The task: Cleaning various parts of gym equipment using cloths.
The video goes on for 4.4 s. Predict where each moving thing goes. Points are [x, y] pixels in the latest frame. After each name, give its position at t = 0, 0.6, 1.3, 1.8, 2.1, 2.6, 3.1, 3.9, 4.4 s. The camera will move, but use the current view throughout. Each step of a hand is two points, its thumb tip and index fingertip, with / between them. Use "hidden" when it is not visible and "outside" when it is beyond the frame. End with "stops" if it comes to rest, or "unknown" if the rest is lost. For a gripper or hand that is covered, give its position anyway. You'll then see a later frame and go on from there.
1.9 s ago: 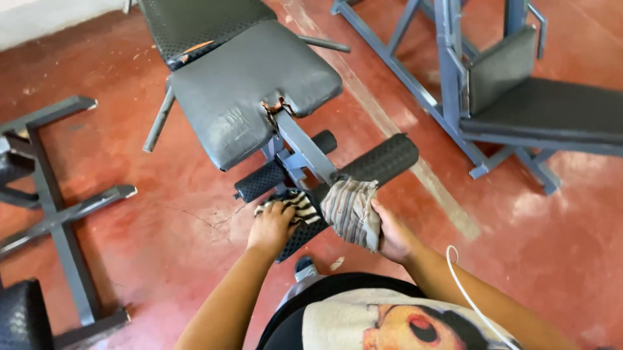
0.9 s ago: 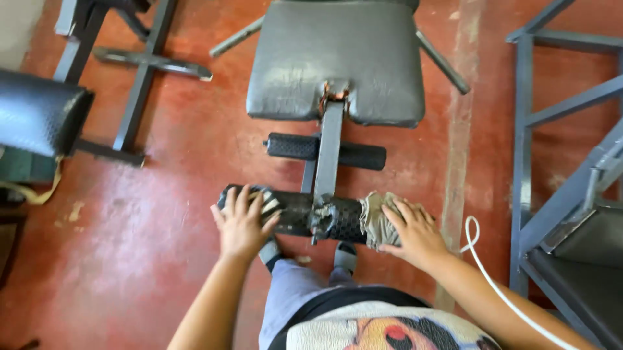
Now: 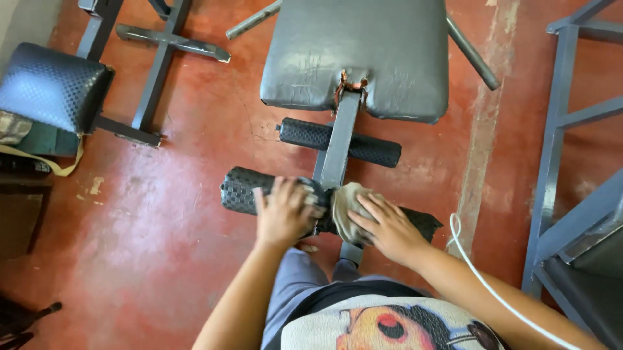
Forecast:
black-and-white striped cloth: [310, 197] [304, 209] [299, 209] [302, 210] [304, 192] [319, 204] [271, 196] [308, 217] [328, 226]
beige striped cloth: [350, 211] [336, 174] [341, 116] [340, 123] [346, 179] [342, 147] [384, 202] [345, 201] [363, 207]
left hand: [307, 207]/[300, 187] [318, 219]/[321, 191] [310, 200]/[311, 182] [312, 210]/[314, 184] [296, 156]/[303, 168] [330, 183]/[319, 188] [268, 193]/[257, 189] [302, 232]/[312, 196] [327, 237]/[331, 202]
right hand: [368, 233]/[352, 211] [332, 195]/[338, 169] [327, 139]/[340, 113] [329, 142]/[344, 112] [337, 174]/[354, 179] [341, 151]/[338, 151] [377, 224]/[377, 205] [345, 243]/[344, 200] [363, 233]/[360, 202]

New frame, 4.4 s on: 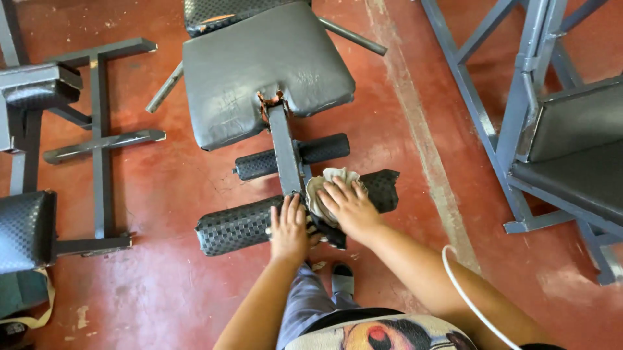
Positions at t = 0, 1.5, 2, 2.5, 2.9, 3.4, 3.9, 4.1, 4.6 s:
black-and-white striped cloth: [310, 226] [429, 199] [546, 189] [567, 79] outside outside outside outside outside
beige striped cloth: [329, 192] [512, 209] [594, 186] [604, 69] outside outside outside outside outside
left hand: [314, 237]/[301, 204] [430, 173]/[427, 177] [563, 157]/[564, 179] [600, 51]/[596, 53] outside outside outside outside outside
right hand: [341, 215]/[324, 189] [526, 217]/[503, 208] outside/[613, 162] outside/[622, 54] outside outside outside outside outside

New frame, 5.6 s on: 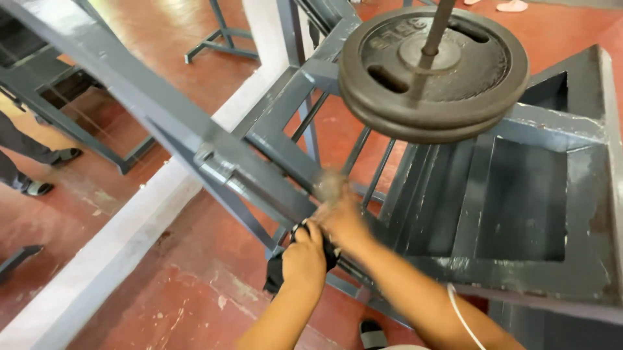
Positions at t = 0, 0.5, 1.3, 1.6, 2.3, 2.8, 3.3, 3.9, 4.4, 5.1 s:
black-and-white striped cloth: [298, 255] [310, 266] [307, 259] [313, 254] [313, 254] [312, 250] [312, 250] [314, 252] [329, 252] [472, 269]
beige striped cloth: [331, 188] [347, 141] [372, 197] [334, 217] [347, 221] [349, 218] [351, 249] [355, 287] [460, 306] [514, 250]
left hand: [311, 243]/[305, 219] [306, 263]/[296, 230] [305, 251]/[297, 235] [304, 249]/[298, 234] [306, 248]/[298, 233] [302, 245]/[297, 230] [302, 244]/[298, 229] [307, 248]/[297, 231] [325, 260]/[323, 236] [477, 290]/[488, 247]
right hand: [330, 210]/[329, 199] [349, 135]/[341, 139] [360, 200]/[378, 175] [321, 249]/[338, 211] [346, 243]/[348, 220] [345, 242]/[345, 217] [337, 275]/[346, 251] [350, 307]/[351, 283] [525, 319]/[487, 294] [566, 282]/[570, 248]

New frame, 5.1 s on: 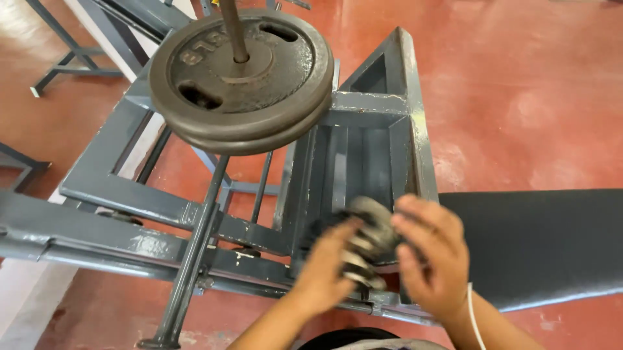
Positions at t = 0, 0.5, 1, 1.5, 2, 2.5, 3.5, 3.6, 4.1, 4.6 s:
black-and-white striped cloth: [346, 253] [350, 173] [351, 197] [368, 176] [357, 211] [347, 250] [357, 251] [359, 250] [383, 257] [387, 259]
beige striped cloth: [375, 224] [377, 167] [372, 185] [381, 155] [376, 210] [362, 242] [375, 251] [389, 256] [422, 265] [421, 257]
left hand: [355, 271]/[354, 227] [357, 171]/[357, 159] [355, 208]/[354, 191] [369, 186]/[366, 167] [346, 226]/[354, 205] [353, 270]/[356, 233] [369, 269]/[371, 237] [376, 276]/[382, 244] [399, 293]/[414, 268] [413, 292]/[411, 247]
right hand: [394, 251]/[389, 220] [408, 228]/[400, 202] [393, 225]/[406, 182] [393, 223]/[393, 195] [395, 225]/[393, 200] [399, 224]/[396, 199] [421, 215]/[416, 180] [420, 215]/[415, 180] [489, 223]/[445, 181] [504, 222]/[458, 173]

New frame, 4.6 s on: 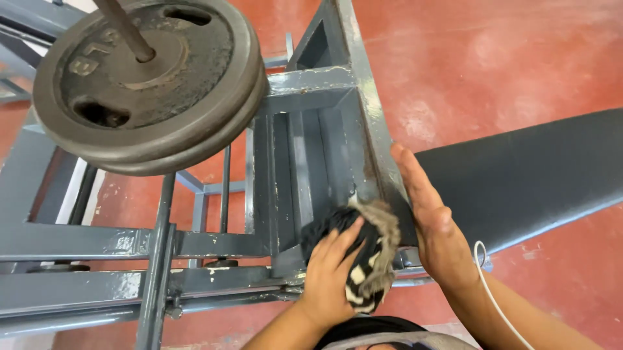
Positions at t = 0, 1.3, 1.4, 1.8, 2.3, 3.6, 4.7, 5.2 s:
black-and-white striped cloth: [349, 253] [382, 287] [380, 277] [365, 237] [346, 217] [306, 214] [337, 154] [334, 218]
beige striped cloth: [382, 243] [436, 293] [421, 294] [392, 214] [378, 194] [375, 219] [378, 145] [381, 244]
left hand: [379, 280]/[370, 235] [355, 290]/[370, 267] [389, 306]/[391, 268] [355, 251]/[339, 210] [367, 228]/[367, 212] [358, 221]/[349, 207] [335, 142]/[350, 132] [340, 236]/[328, 239]
right hand: [442, 207]/[398, 154] [450, 251]/[451, 231] [437, 243]/[418, 226] [391, 202]/[387, 160] [372, 183]/[360, 147] [369, 208]/[365, 165] [392, 130]/[389, 104] [380, 263]/[391, 200]

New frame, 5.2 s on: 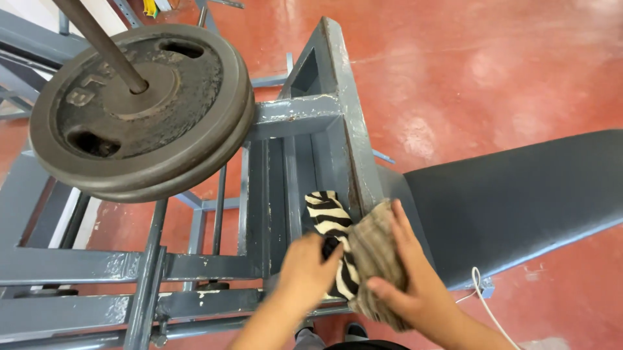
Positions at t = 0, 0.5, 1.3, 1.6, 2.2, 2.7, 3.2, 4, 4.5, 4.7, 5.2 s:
black-and-white striped cloth: [332, 233] [328, 204] [325, 175] [322, 190] [315, 210] [323, 216] [310, 210] [330, 214] [326, 202] [324, 220] [321, 227]
beige striped cloth: [377, 261] [355, 192] [347, 129] [351, 160] [336, 190] [337, 175] [350, 225] [348, 176] [362, 223] [363, 218] [347, 187]
left hand: [338, 252]/[326, 255] [345, 226]/[349, 223] [343, 192]/[340, 187] [335, 203]/[329, 207] [322, 222]/[313, 217] [329, 227]/[315, 226] [338, 265]/[333, 231] [331, 232]/[339, 227] [352, 244]/[344, 219] [353, 251]/[338, 237] [344, 250]/[335, 235]
right hand: [376, 280]/[387, 217] [347, 186]/[341, 150] [340, 125]/[350, 95] [349, 151]/[358, 124] [334, 185]/[325, 143] [334, 167]/[324, 129] [356, 226]/[348, 181] [353, 171]/[358, 131] [366, 225]/[364, 172] [369, 220]/[367, 172] [350, 189]/[337, 157]

